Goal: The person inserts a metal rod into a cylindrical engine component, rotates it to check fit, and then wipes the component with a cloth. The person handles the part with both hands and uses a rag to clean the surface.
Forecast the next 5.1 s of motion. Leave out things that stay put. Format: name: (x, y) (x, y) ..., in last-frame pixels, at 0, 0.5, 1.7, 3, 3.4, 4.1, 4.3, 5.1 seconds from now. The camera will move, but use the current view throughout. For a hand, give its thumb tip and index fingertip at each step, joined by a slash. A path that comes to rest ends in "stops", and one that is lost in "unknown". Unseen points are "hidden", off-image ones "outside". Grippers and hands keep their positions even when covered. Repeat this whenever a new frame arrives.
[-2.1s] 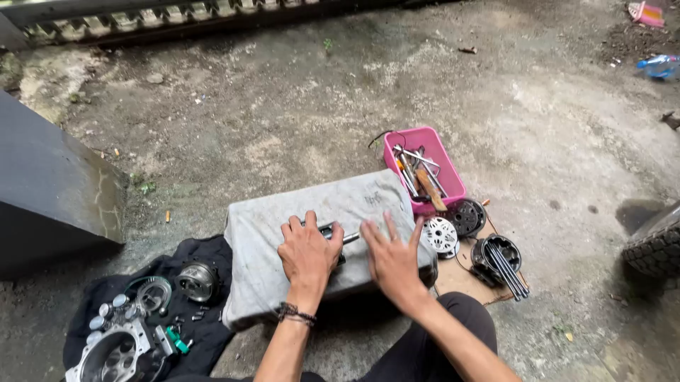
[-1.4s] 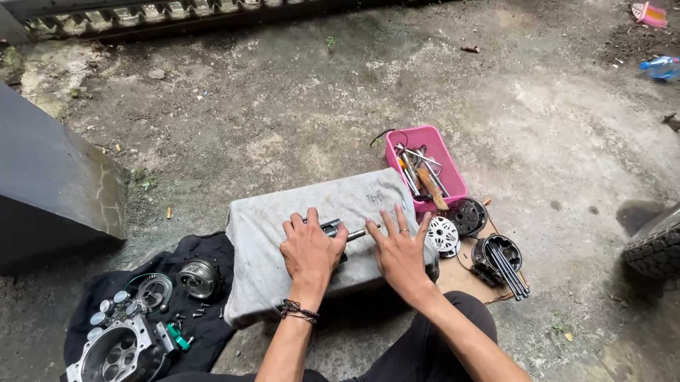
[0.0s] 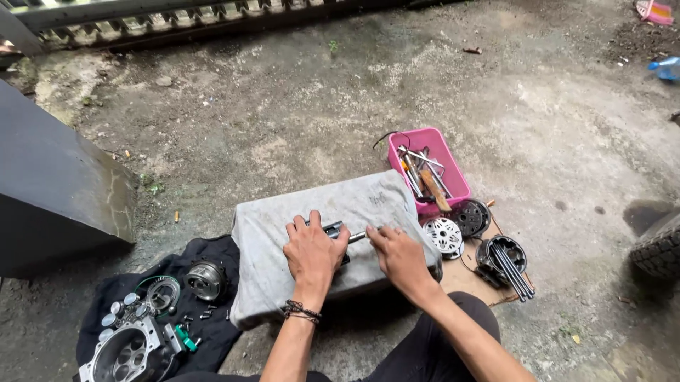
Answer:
small dark piece of sandpaper: hidden hidden hidden (393, 215) (395, 230) (393, 225) (393, 226) (401, 237)
right hand: (376, 243)/(365, 235) (375, 243)/(366, 234) (380, 238)/(369, 226) (396, 223)/(387, 216) (402, 229)/(397, 231) (390, 229)/(392, 231) (388, 230)/(392, 233) (396, 234)/(400, 241)

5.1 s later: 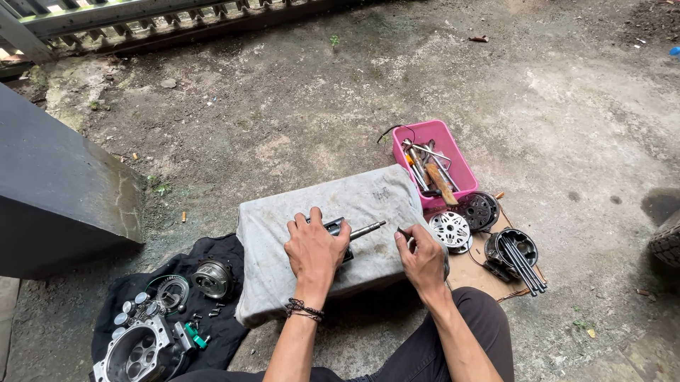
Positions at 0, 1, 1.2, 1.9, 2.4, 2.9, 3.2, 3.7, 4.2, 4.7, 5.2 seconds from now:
small dark piece of sandpaper: (405, 235) (390, 243) (394, 241) (385, 223) (382, 224) hidden hidden hidden hidden hidden hidden
right hand: (399, 232)/(404, 239) (389, 249)/(384, 240) (389, 247)/(390, 240) (380, 219)/(383, 216) (375, 224)/(377, 224) (371, 220)/(373, 222) (374, 219)/(374, 220) (372, 223)/(373, 224) (377, 220)/(377, 220) (365, 224)/(367, 226) (377, 219)/(378, 221)

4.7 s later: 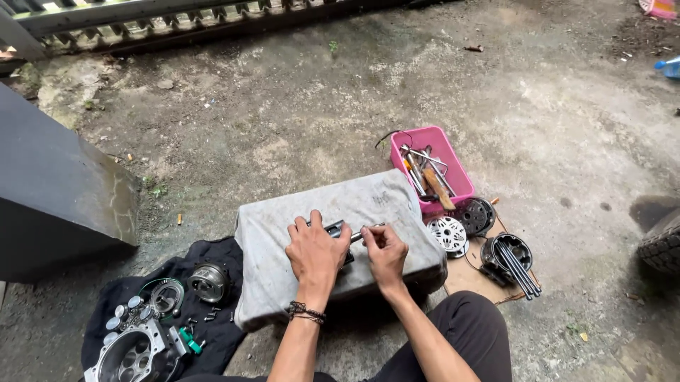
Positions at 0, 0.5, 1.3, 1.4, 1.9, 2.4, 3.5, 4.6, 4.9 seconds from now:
right hand: (362, 228)/(364, 230) (374, 224)/(375, 225) (377, 220)/(379, 221) (366, 225)/(368, 225) (377, 222)/(377, 222) (366, 224)/(368, 225) (391, 230)/(392, 226) outside outside

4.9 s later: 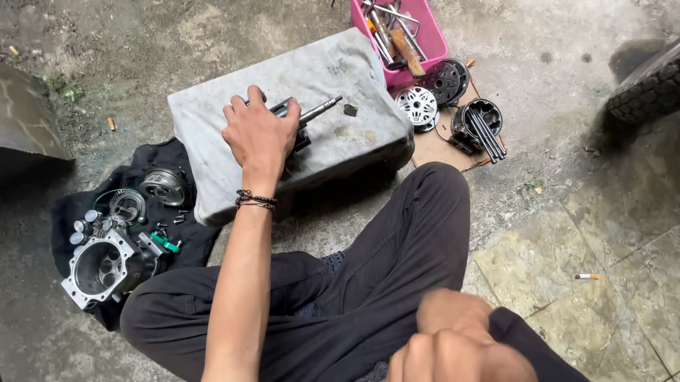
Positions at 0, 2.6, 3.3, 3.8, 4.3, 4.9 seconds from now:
small dark piece of sandpaper: (350, 109) (350, 109) (351, 111) (344, 99) (325, 105) (325, 106)
right hand: (394, 368)/(410, 367) (473, 351)/(467, 332) (346, 114)/(347, 109) (340, 102)/(342, 99) (317, 108)/(319, 105) (320, 105)/(321, 103)

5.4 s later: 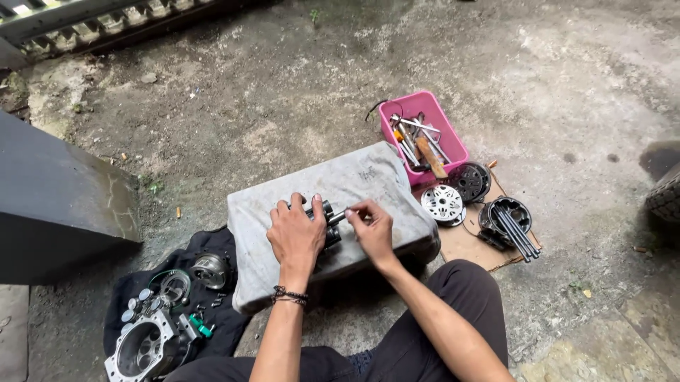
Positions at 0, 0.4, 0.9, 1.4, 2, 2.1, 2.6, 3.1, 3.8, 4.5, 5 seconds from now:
small dark piece of sandpaper: (353, 212) (365, 205) (360, 207) (364, 205) (364, 202) (358, 207) (367, 202) (364, 204) hidden hidden hidden
right hand: (348, 214)/(350, 211) (359, 204)/(359, 202) (356, 207)/(356, 204) (358, 206)/(358, 203) (359, 203)/(360, 200) (353, 207)/(354, 204) (362, 201)/(362, 198) (359, 206)/(360, 202) (352, 207)/(354, 203) (357, 212)/(359, 210) (352, 207)/(354, 204)

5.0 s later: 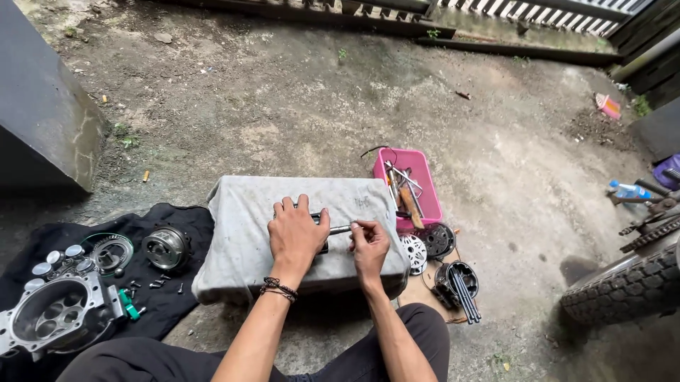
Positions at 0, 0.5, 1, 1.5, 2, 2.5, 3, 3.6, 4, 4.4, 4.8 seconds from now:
left hand: (325, 212)/(305, 208) (324, 210)/(305, 209) (328, 210)/(309, 210) (328, 214)/(307, 211) (323, 213)/(303, 210) (323, 214)/(302, 211) (331, 216)/(307, 209) (337, 233)/(313, 212) (334, 246)/(318, 199) (331, 245)/(311, 207) (329, 240)/(310, 206)
right hand: (353, 224)/(356, 223) (354, 223)/(355, 222) (358, 222)/(359, 221) (350, 227)/(353, 226) (352, 225)/(353, 223) (356, 222)/(359, 220) (354, 226)/(357, 224) (358, 238)/(361, 235) (363, 233)/(366, 230) stops

